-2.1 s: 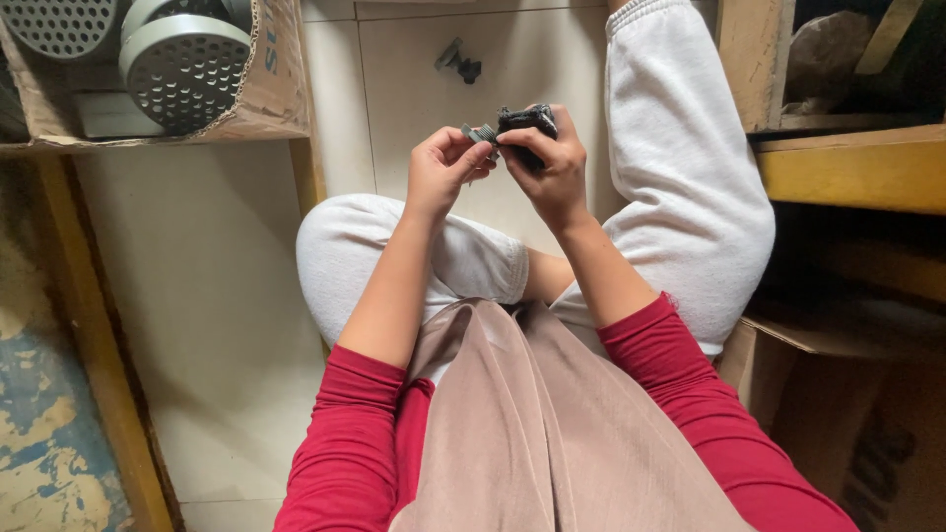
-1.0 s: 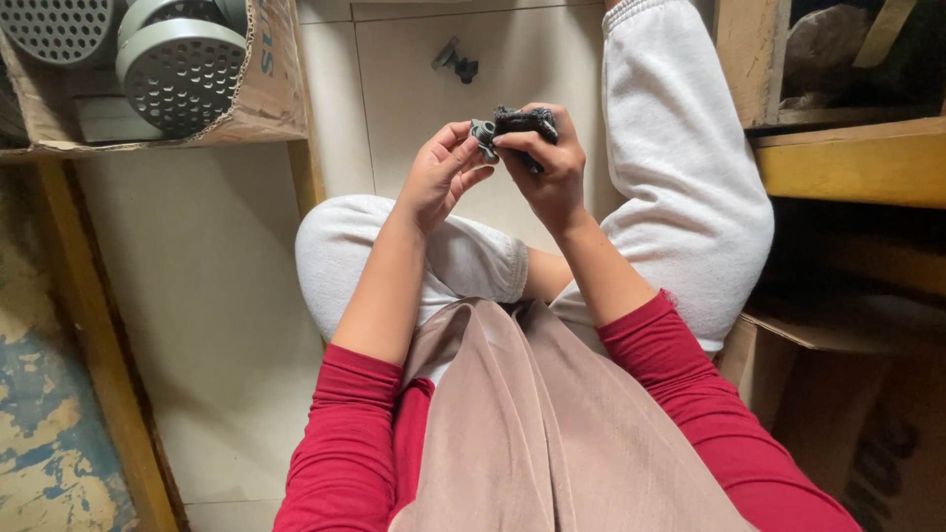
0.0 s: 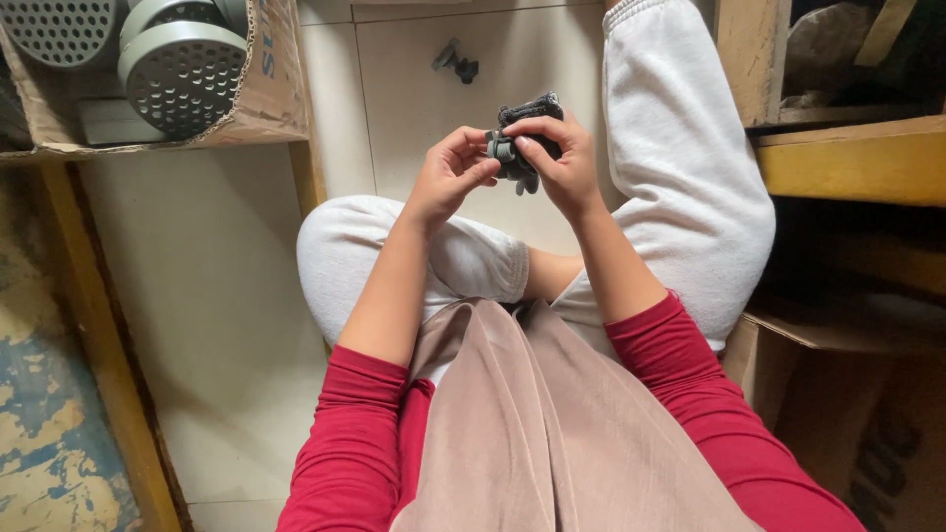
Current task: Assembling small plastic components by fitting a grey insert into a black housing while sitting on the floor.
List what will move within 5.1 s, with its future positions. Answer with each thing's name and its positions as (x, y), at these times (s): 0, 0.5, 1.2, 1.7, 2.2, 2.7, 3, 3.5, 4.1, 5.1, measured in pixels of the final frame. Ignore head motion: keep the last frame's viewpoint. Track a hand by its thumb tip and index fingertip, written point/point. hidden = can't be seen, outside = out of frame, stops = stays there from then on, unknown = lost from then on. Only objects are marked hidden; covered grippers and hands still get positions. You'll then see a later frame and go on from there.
small grey plastic fitting: (500, 148) (500, 149) (481, 131) (488, 137) (476, 132) (477, 127) (433, 118) outside hidden hidden
black cloth glove: (529, 139) (525, 156) (536, 141) (536, 133) (522, 139) (505, 166) (508, 170) (517, 169) (534, 135) (526, 147)
small grey plastic fitting: (446, 55) (446, 55) (446, 55) (446, 55) (446, 55) (446, 55) (446, 55) (446, 55) hidden (462, 130)
left hand: (498, 164)/(499, 142) (503, 163)/(493, 132) (489, 147)/(474, 114) (495, 150)/(487, 129) (487, 146)/(469, 125) (481, 137)/(469, 119) (431, 116)/(427, 113) outside (434, 25)/outside (477, 143)/(463, 111)
right hand: (517, 137)/(510, 129) (509, 148)/(500, 139) (517, 141)/(514, 126) (514, 143)/(513, 128) (501, 148)/(501, 138) (502, 153)/(502, 140) (493, 165)/(497, 151) (517, 145)/(520, 144) (545, 125)/(561, 102) (536, 124)/(536, 117)

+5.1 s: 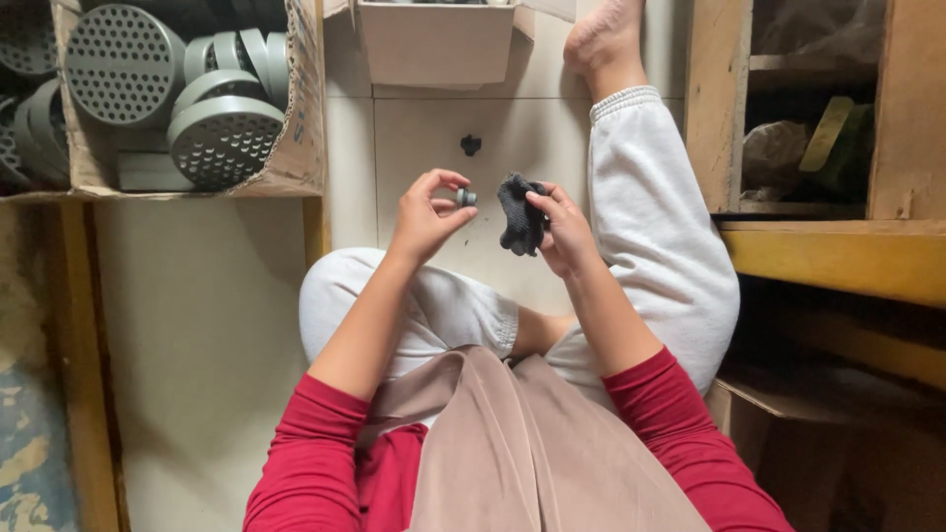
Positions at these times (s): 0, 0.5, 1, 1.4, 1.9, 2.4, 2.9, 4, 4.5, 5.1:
black cloth glove: (520, 214) (538, 200) (510, 185) (505, 190) (510, 187) (514, 185) (496, 204) (499, 206) (512, 214) (506, 212)
small grey plastic fitting: (464, 197) (485, 205) (487, 206) (479, 201) (484, 203) (487, 206) (478, 197) (484, 202) (489, 203) (484, 197)
left hand: (476, 209)/(466, 180) (484, 211)/(488, 191) (489, 218)/(485, 196) (488, 215)/(478, 191) (489, 216)/(481, 193) (491, 217)/(484, 197) (480, 205)/(474, 190) (484, 212)/(480, 195) (489, 215)/(485, 189) (487, 213)/(480, 180)
right hand: (530, 195)/(530, 189) (534, 217)/(522, 198) (516, 207)/(493, 203) (510, 208)/(490, 206) (510, 204)/(491, 200) (511, 200)/(493, 193) (499, 217)/(480, 200) (512, 200)/(484, 196) (519, 202)/(495, 186) (510, 214)/(488, 198)

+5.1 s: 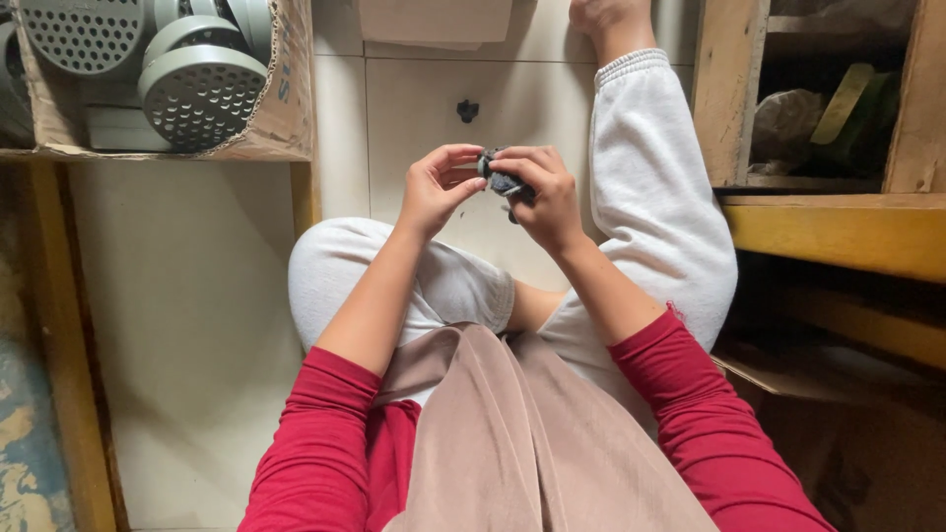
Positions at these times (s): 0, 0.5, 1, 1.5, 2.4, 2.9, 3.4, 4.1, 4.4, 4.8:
black cloth glove: (508, 182) (511, 181) (518, 183) (515, 182) (517, 196) (518, 206) (528, 197) (517, 185) (520, 199) (513, 188)
left hand: (487, 183)/(481, 148) (488, 185)/(484, 148) (496, 188)/(491, 147) (489, 175)/(485, 154) (490, 183)/(489, 158) (494, 184)/(493, 162) (482, 171)/(476, 148) (493, 183)/(483, 163) (496, 191)/(494, 171) (478, 167)/(481, 165)
right hand: (512, 184)/(489, 167) (511, 184)/(493, 164) (497, 181)/(508, 151) (498, 186)/(494, 166) (512, 179)/(505, 161) (509, 181)/(509, 178) (521, 167)/(523, 161) (505, 187)/(501, 174) (510, 182)/(517, 174) (501, 187)/(496, 176)

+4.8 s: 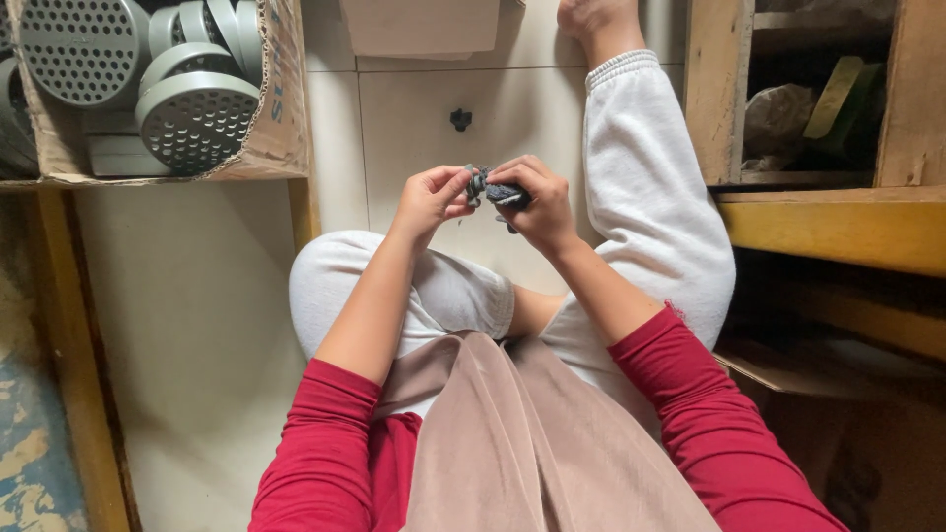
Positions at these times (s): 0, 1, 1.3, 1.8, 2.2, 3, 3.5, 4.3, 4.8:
left hand: (472, 174)/(475, 172) (489, 197)/(485, 167) (492, 199)/(490, 171) (487, 192)/(487, 171) (487, 193)/(490, 172) (487, 199)/(481, 167) (484, 197)/(480, 166) (483, 187)/(481, 163) (484, 189)/(485, 166)
right hand: (494, 194)/(488, 183) (498, 178)/(493, 162) (505, 176)/(493, 164) (491, 177)/(489, 181) (502, 166)/(493, 178) (499, 168)/(494, 179) (487, 179)/(487, 186) (491, 182)/(481, 191) (499, 172)/(488, 181)

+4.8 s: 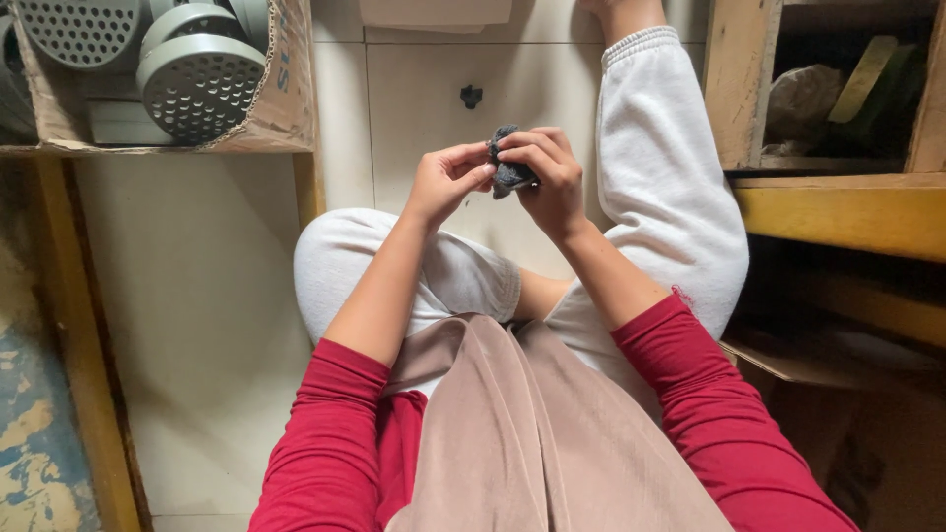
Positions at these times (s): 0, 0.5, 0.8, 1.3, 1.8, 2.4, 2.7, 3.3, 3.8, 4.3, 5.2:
black cloth glove: (511, 167) (517, 167) (519, 162) (505, 170) (508, 171) (513, 169) (524, 160) (529, 156) (522, 161) (525, 157) (518, 165)
left hand: (493, 171)/(494, 146) (496, 177)/(498, 146) (496, 176)/(499, 149) (489, 180)/(496, 167) (493, 181)/(497, 171) (499, 185)/(490, 187) (505, 184)/(497, 175) (507, 186)/(498, 170) (504, 176)/(496, 159) stops
right hand: (510, 153)/(499, 162) (501, 161)/(503, 159) (511, 152)/(507, 156) (504, 161)/(494, 168) (510, 159)/(499, 163) (514, 173)/(500, 164) (520, 157)/(513, 150) (519, 155)/(516, 139) (503, 160)/(511, 146) (521, 155)/(515, 140) (511, 166)/(506, 149)

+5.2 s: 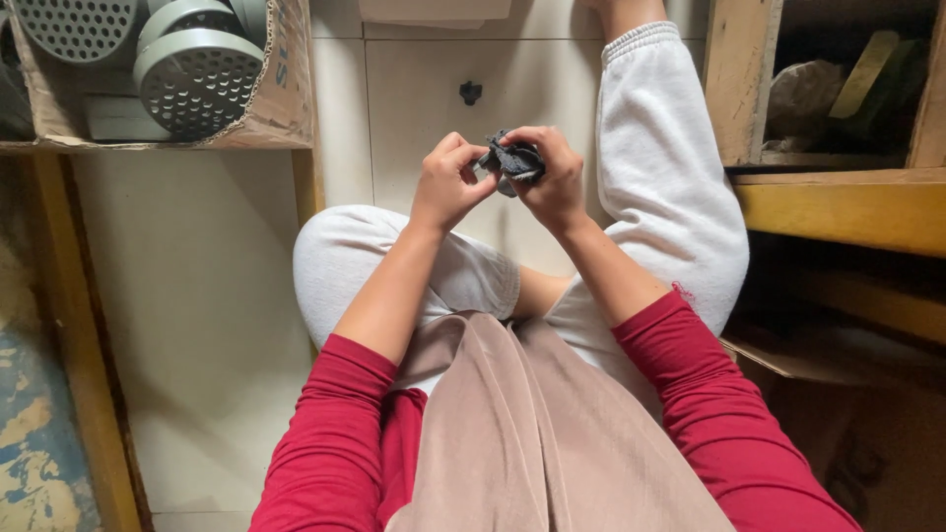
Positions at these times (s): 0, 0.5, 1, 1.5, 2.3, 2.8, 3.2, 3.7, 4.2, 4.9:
small grey plastic fitting: (488, 160) (481, 163) (479, 164) (479, 158) (483, 163) (477, 166) (484, 166) (483, 151) (482, 134) (489, 143)
left hand: (499, 172)/(492, 154) (494, 175)/(483, 158) (493, 169)/(480, 156) (495, 176)/(484, 158) (498, 177)/(485, 163) (490, 181)/(482, 166) (490, 178)/(485, 162) (482, 168)/(486, 141) (478, 146)/(470, 123) (485, 153)/(485, 131)
right hand: (510, 161)/(505, 144) (503, 166)/(495, 153) (507, 163)/(498, 147) (498, 167)/(494, 149) (502, 166)/(500, 146) (506, 172)/(490, 158) (511, 168)/(503, 148) (506, 161)/(505, 138) stops

